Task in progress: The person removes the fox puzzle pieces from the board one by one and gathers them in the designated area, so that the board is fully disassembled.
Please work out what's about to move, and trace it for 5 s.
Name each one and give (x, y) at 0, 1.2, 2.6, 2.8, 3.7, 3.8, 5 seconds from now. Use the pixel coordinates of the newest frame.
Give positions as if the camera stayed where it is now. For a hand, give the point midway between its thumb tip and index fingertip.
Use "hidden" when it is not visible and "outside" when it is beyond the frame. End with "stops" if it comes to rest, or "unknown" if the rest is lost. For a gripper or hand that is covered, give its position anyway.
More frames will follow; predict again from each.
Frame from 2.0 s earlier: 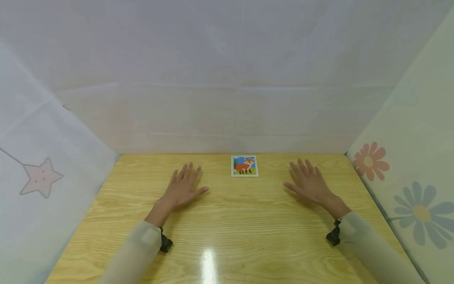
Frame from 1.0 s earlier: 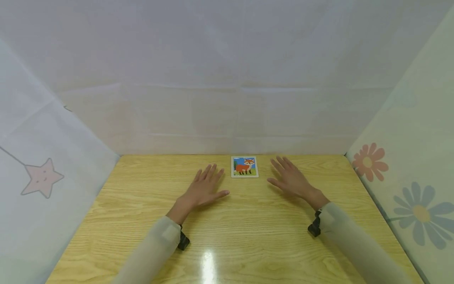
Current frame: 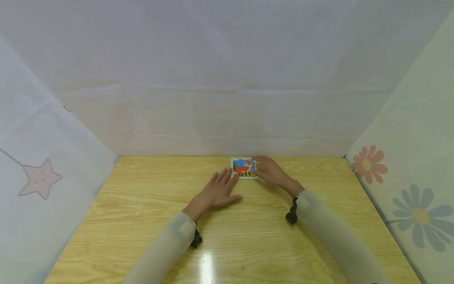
right hand: (246, 164) (237, 161) (230, 164) stops

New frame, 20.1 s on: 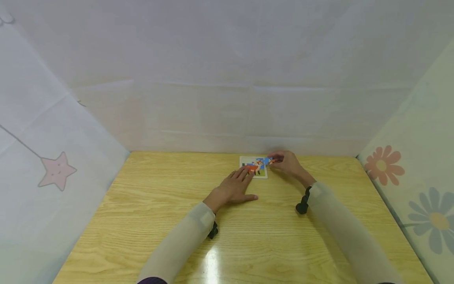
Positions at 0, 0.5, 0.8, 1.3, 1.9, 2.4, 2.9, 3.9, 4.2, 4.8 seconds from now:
blue puzzle piece with orange tab: (268, 161) (275, 161) (279, 162) (285, 163) (293, 165) (298, 166) stops
right hand: (263, 161) (271, 162) (275, 163) (281, 164) (288, 165) (294, 166) (295, 167) (294, 167) (290, 165) (277, 162)

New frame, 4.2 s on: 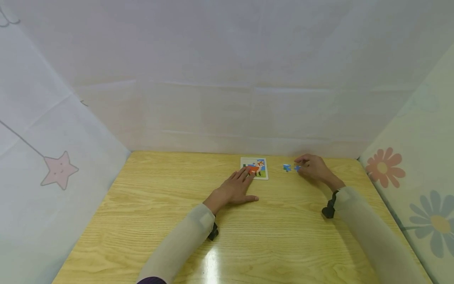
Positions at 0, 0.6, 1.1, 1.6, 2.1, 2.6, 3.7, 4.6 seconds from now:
right hand: (291, 166) (277, 163) (268, 163) (261, 163) (255, 164) stops

